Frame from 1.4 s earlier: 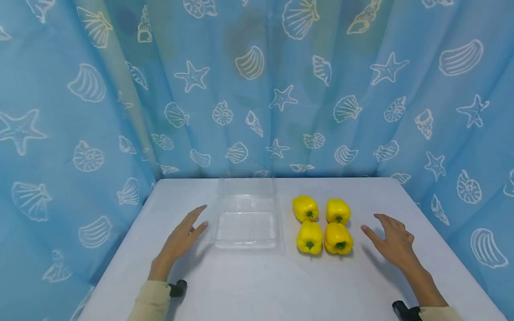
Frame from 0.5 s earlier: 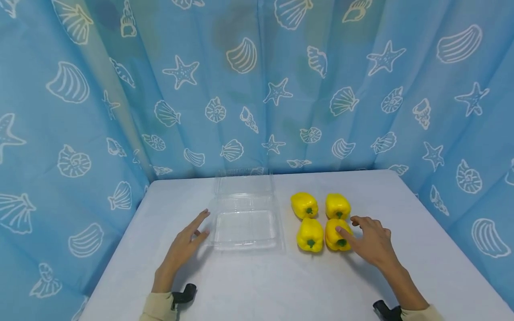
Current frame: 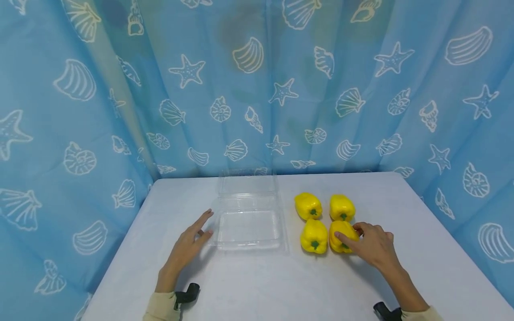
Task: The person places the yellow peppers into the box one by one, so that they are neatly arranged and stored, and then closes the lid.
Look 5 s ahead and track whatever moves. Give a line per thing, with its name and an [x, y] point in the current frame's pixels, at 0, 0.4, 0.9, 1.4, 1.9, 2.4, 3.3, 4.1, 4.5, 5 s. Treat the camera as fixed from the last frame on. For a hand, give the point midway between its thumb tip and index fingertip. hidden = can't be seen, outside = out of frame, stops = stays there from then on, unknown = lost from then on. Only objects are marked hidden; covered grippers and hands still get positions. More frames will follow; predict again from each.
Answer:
yellow bell pepper: [343, 237] [343, 237] [341, 239] [341, 240] [346, 234] [343, 216] [309, 207] [285, 206] [275, 208] [261, 210]
right hand: [345, 229] [348, 226] [342, 228] [344, 232] [348, 227] [342, 210] [307, 201] [283, 202] [274, 205] [261, 208]

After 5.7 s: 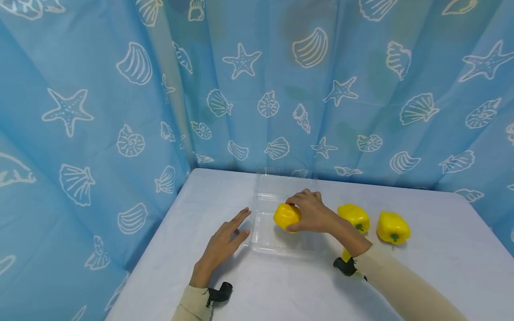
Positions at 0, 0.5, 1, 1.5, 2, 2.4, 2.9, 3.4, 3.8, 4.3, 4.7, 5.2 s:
yellow bell pepper: [288, 217] [281, 218] [274, 217] [269, 215] stops
right hand: [289, 215] [281, 216] [275, 214] [270, 213] [267, 211] [267, 211] [277, 208] [298, 209] [312, 211] [328, 217] [340, 223] [355, 231]

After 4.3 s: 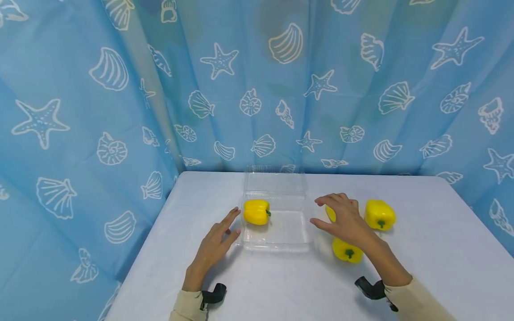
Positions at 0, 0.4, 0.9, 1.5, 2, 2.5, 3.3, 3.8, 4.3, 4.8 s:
yellow bell pepper: [348, 249] [348, 249] [348, 249] [348, 249] [348, 249] [352, 244] [351, 239] [351, 229] [347, 217] [333, 212]
right hand: [315, 210] [326, 215] [340, 222] [353, 227] [354, 231] [351, 236] [350, 233] [352, 225] [349, 215] [336, 209]

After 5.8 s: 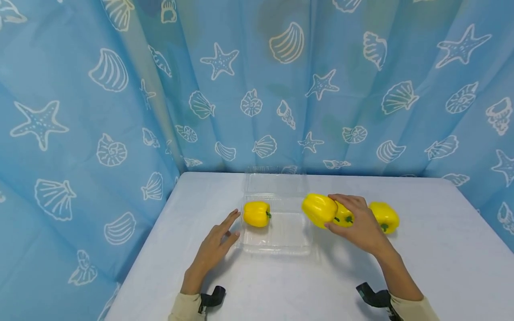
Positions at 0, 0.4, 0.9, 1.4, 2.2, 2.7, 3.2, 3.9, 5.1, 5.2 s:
yellow bell pepper: [320, 210] [313, 209] [307, 207] [304, 206] [295, 205] [292, 208] [291, 212] stops
right hand: [328, 208] [323, 206] [316, 204] [313, 203] [303, 202] [300, 206] [299, 209] [298, 211] [325, 197] [329, 197]

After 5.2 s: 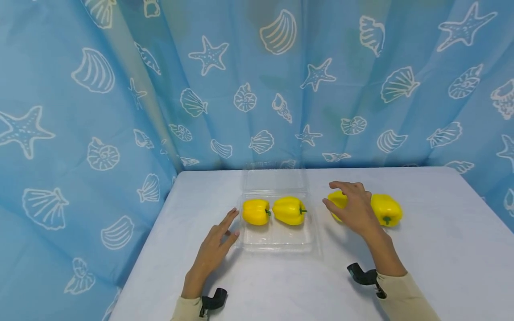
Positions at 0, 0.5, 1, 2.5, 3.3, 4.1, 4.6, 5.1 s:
yellow bell pepper: [386, 210] [386, 210] [386, 210] [390, 204] [391, 196] [384, 192] [381, 190] [372, 188]
right hand: [328, 192] [352, 191] [377, 193] [390, 199] [388, 191] [381, 188] [379, 188] [370, 188]

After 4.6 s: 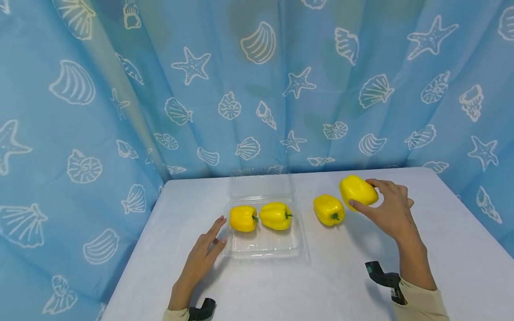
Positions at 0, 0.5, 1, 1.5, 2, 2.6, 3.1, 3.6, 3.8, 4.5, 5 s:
yellow bell pepper: [358, 193] [350, 191] [342, 191] [331, 193] [322, 193] [315, 196] [307, 196] [301, 198] [298, 199] [290, 201] [283, 203]
right hand: [359, 190] [352, 190] [343, 190] [332, 193] [324, 193] [316, 195] [308, 196] [303, 198] [300, 199] [293, 202] [285, 203]

